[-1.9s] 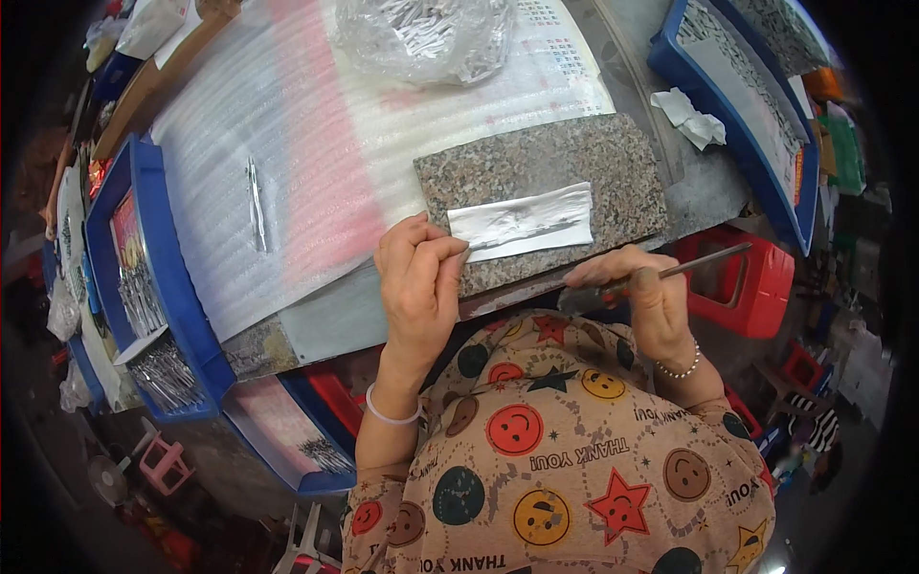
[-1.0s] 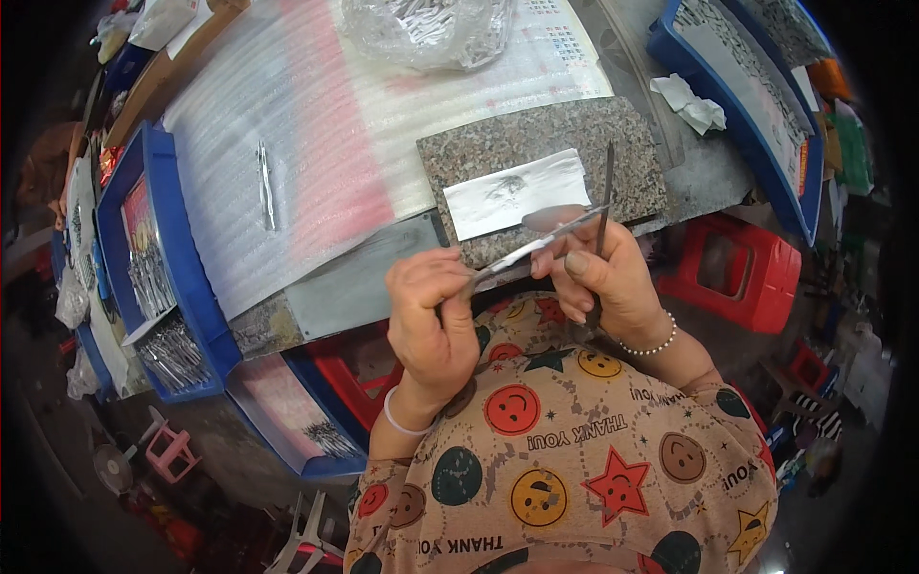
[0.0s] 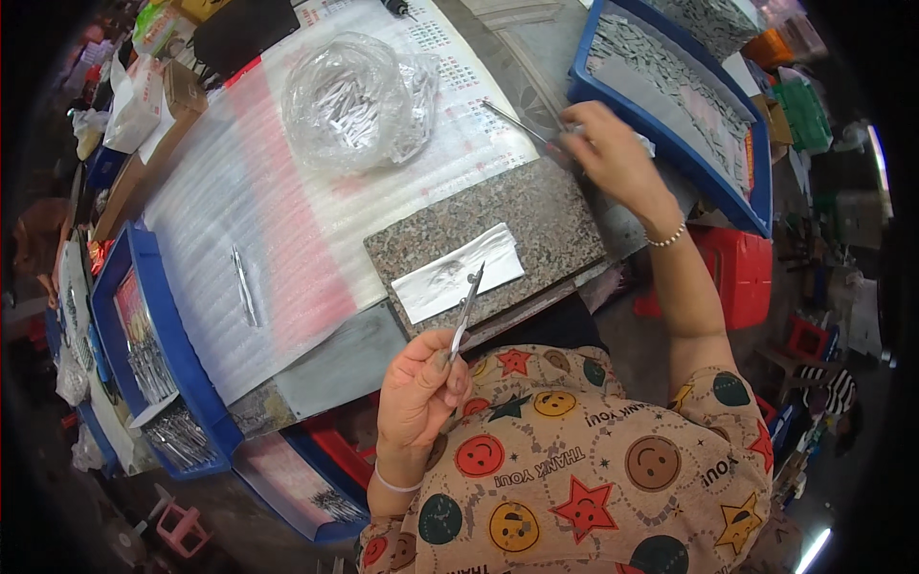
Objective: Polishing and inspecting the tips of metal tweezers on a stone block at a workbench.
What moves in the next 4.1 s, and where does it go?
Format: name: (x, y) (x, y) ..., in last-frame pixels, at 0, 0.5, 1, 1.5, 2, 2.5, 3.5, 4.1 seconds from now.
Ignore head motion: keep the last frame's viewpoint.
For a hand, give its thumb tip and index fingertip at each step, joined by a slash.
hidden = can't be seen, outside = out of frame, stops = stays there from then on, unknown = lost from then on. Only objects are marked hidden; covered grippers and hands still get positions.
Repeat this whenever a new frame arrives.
metal tweezers: (465, 311) (471, 271) (465, 276) (463, 275) (463, 277) (475, 285) (418, 294) (406, 313)
crumpled white tissue: (643, 143) (580, 227) (446, 308) (437, 328) (437, 333) (630, 146) (629, 155) (629, 155)
left hand: (436, 360)/(455, 335) (448, 327)/(470, 301) (452, 337)/(458, 294) (447, 332)/(459, 298) (443, 333)/(459, 303) (448, 341)/(478, 304) (402, 347)/(427, 307) (393, 366)/(416, 326)
right hand: (574, 138)/(572, 112) (595, 242)/(589, 224) (473, 320)/(469, 308) (463, 322)/(462, 312) (461, 323)/(460, 312) (639, 144)/(641, 130) (498, 268)/(487, 240) (451, 273)/(460, 251)

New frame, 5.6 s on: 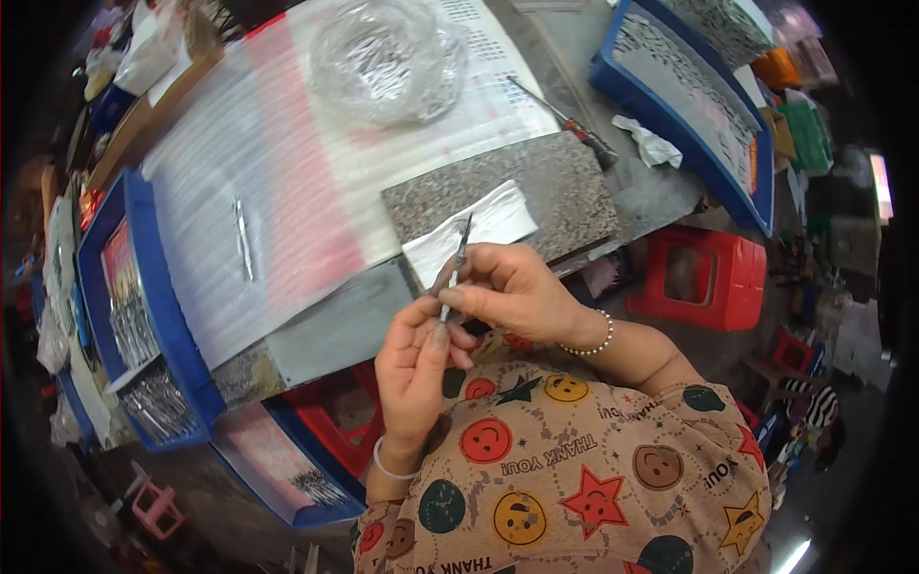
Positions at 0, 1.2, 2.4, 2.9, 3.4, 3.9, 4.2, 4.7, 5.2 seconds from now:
metal tweezers: (455, 273) (452, 238) (445, 236) (456, 239) (457, 248) (463, 240) (459, 231) (454, 236) (464, 234)
crumpled white tissue: (649, 143) (426, 263) (432, 281) (429, 282) (435, 286) (441, 277) (497, 260) (605, 179) (662, 137)
left hand: (437, 328)/(440, 298) (433, 294)/(450, 269) (424, 290)/(451, 258) (433, 293)/(458, 275) (432, 298)/(455, 265) (436, 291)/(457, 260) (436, 285)/(457, 242) (434, 283)/(453, 251) (435, 285)/(464, 247)
right hand: (451, 294)/(440, 295) (466, 286)/(456, 270) (470, 289)/(455, 267) (456, 296)/(451, 280) (449, 299)/(456, 287) (454, 288)/(459, 277) (488, 246)/(490, 229) (461, 268)/(460, 257) (669, 127)/(672, 119)

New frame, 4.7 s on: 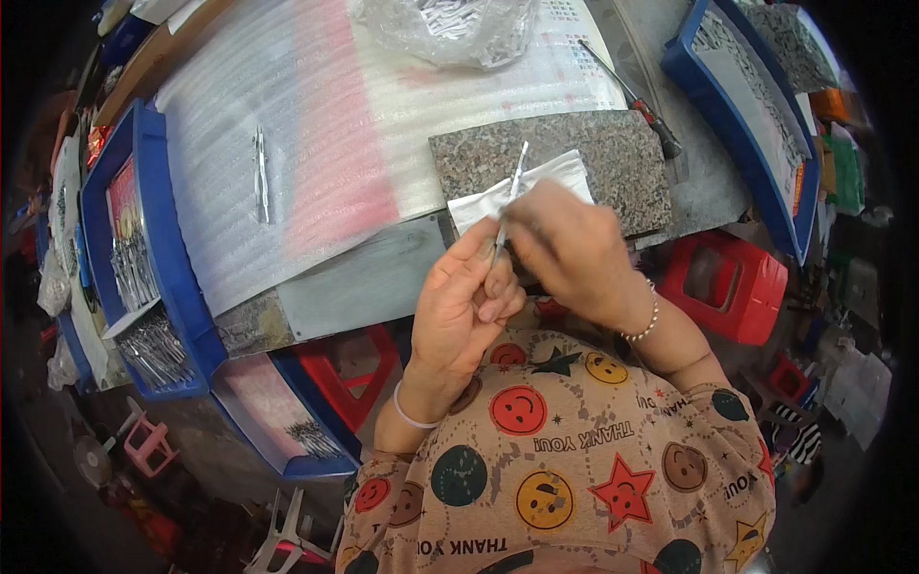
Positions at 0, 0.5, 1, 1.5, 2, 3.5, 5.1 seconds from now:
metal tweezers: (511, 198) (526, 199) (527, 191) (509, 203) (542, 191) (523, 202) (535, 203)
crumpled white tissue: (680, 171) (730, 141) (510, 238) (498, 245) (614, 222) (509, 205) (714, 136)
left hand: (482, 247)/(506, 215) (487, 251)/(522, 213) (498, 242)/(521, 209) (483, 259)/(504, 226) (517, 244)/(543, 207) (500, 245)/(520, 216) (493, 254)/(527, 221)
right hand: (517, 235)/(518, 223) (736, 133)/(739, 125) (540, 264)/(527, 238) (522, 268)/(522, 247) (593, 228)/(594, 210) (532, 242)/(530, 229) (717, 132)/(720, 120)

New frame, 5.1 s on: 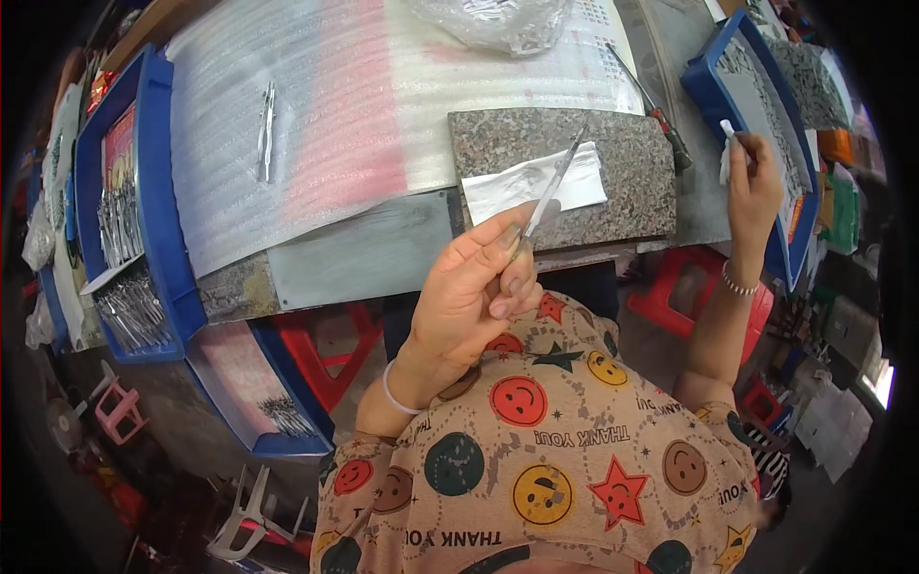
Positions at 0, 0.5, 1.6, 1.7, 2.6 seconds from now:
metal tweezers: (553, 187) (560, 188) (559, 197) (574, 196) (251, 123)
long tool with red and black handle: (649, 105) (655, 106) (626, 164) (622, 166) (513, 142)
left hand: (504, 232)/(542, 204) (520, 225)/(556, 201) (532, 240)/(565, 211) (537, 246)/(566, 213) (247, 177)/(253, 166)
right hand: (729, 149)/(733, 139) (680, 138)/(680, 114) (597, 188)/(587, 171) (593, 190)/(582, 172) (492, 171)/(456, 192)

